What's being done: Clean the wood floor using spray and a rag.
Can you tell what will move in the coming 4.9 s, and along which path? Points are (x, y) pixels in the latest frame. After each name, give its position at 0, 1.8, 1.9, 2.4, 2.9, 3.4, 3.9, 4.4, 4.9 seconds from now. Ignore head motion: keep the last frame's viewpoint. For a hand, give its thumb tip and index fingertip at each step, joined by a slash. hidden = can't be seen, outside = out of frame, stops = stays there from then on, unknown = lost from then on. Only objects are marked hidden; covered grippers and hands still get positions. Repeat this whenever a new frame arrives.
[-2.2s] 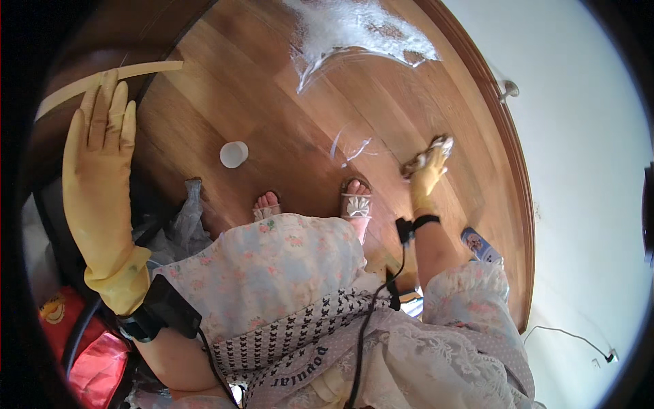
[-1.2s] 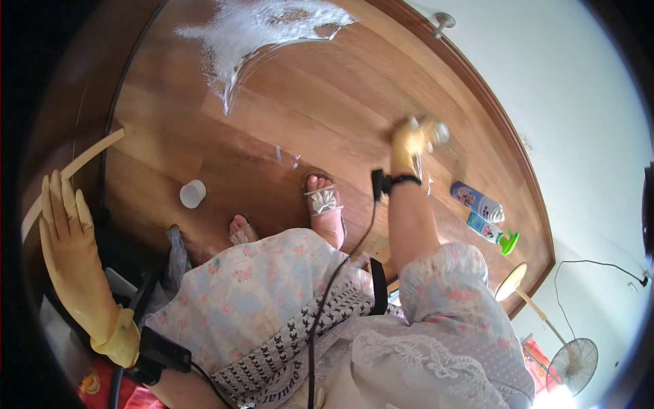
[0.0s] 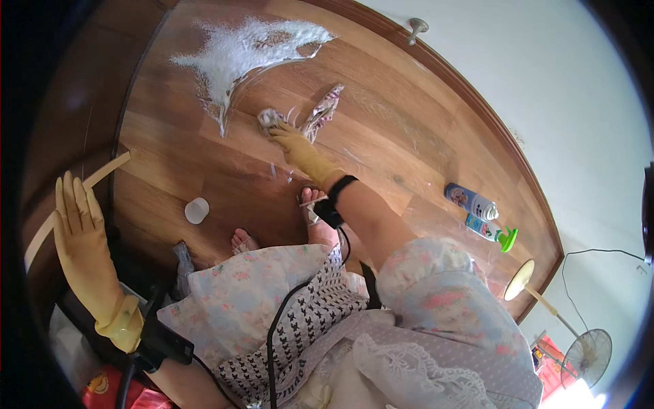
striped rag: (294, 121) (416, 204) (416, 204) (332, 158) (427, 184) (243, 183) (366, 113) (263, 183) (342, 117)
right hand: (283, 148)/(269, 135) (399, 214)/(403, 209) (406, 210)/(411, 207) (315, 170)/(312, 161) (414, 179)/(423, 178) (256, 185)/(250, 182) (374, 113)/(383, 103) (279, 191)/(272, 182) (342, 116)/(350, 106)

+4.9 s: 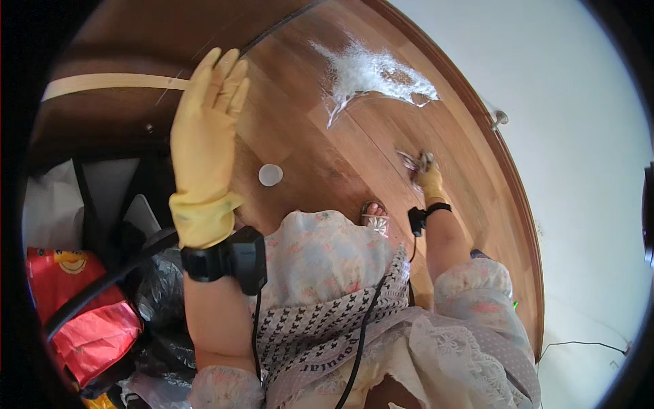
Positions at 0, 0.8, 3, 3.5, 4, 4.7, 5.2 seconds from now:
white electric scrub brush: hidden hidden (335, 353) (343, 350) (431, 371) (434, 130) (382, 105)
left hand: (201, 81)/(220, 55) (278, 29)/(314, 4) unknown
right hand: (416, 163)/(423, 159) (507, 376)/(509, 364) (335, 361)/(337, 360) (346, 353)/(344, 352) (432, 368)/(434, 363) (444, 130)/(429, 131) (372, 107)/(377, 110)

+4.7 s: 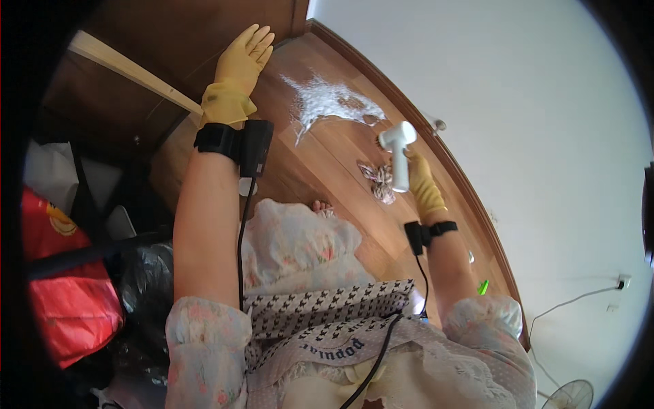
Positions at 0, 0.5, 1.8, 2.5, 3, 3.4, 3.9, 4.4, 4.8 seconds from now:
white electric scrub brush: (399, 150) (354, 133) (330, 134) (340, 140) (344, 134) (334, 141) (327, 145) (360, 141) (331, 145)
left hand: (248, 37)/(258, 27) (226, 34)/(240, 24) (218, 32)/(245, 12) (230, 28)/(247, 17) (225, 36)/(242, 26) (232, 31)/(247, 21) (227, 37)/(242, 24) (226, 38)/(249, 25) (237, 27)/(251, 20)
right hand: (407, 150)/(395, 152) (345, 134)/(349, 137) (327, 141)/(335, 133) (334, 146)/(343, 142) (338, 143)/(347, 145) (331, 150)/(339, 144) (328, 147)/(336, 146) (351, 147)/(359, 152) (328, 152)/(338, 151)

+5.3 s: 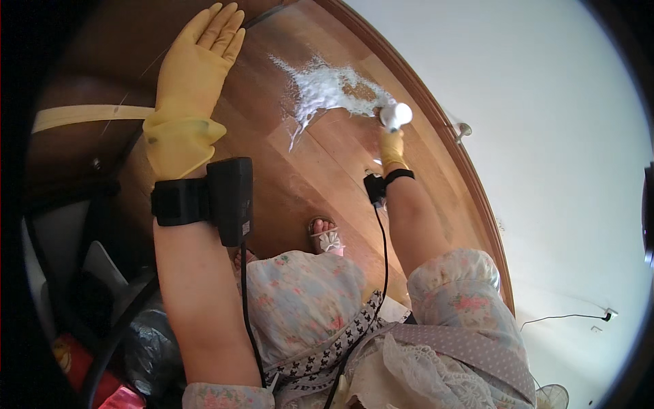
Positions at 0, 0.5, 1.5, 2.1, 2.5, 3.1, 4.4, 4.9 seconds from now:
white electric scrub brush: (393, 123) (325, 120) (289, 139) (354, 122) (365, 142) (326, 122) (354, 136) (341, 162)
left hand: (209, 17)/(227, 4) (186, 27)/(205, 15) (152, 39)/(176, 20) unknown
right hand: (378, 127)/(390, 132) (325, 136)/(336, 129) (307, 143)/(313, 137) (350, 140)/(358, 140) (365, 162)/(374, 159) (331, 142)/(339, 134) (334, 165)/(339, 157) (338, 176)/(343, 164)

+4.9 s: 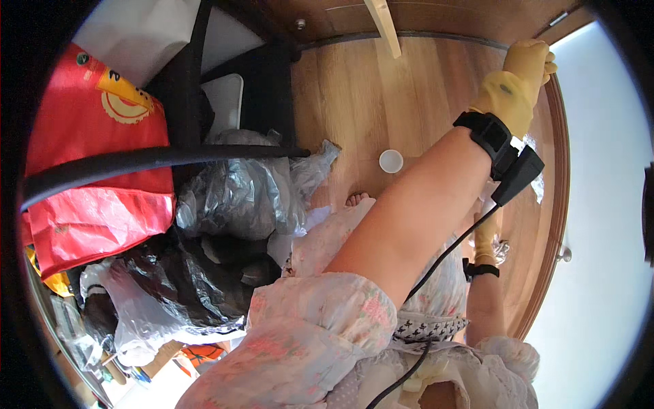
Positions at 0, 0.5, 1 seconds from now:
white electric scrub brush: (485, 202) (495, 219) (491, 165)
left hand: (542, 50)/(542, 56) (503, 7)/(515, 9) (493, 7)/(507, 11)
right hand: (476, 210)/(484, 205) (482, 229)/(490, 226) (487, 181)/(491, 182)

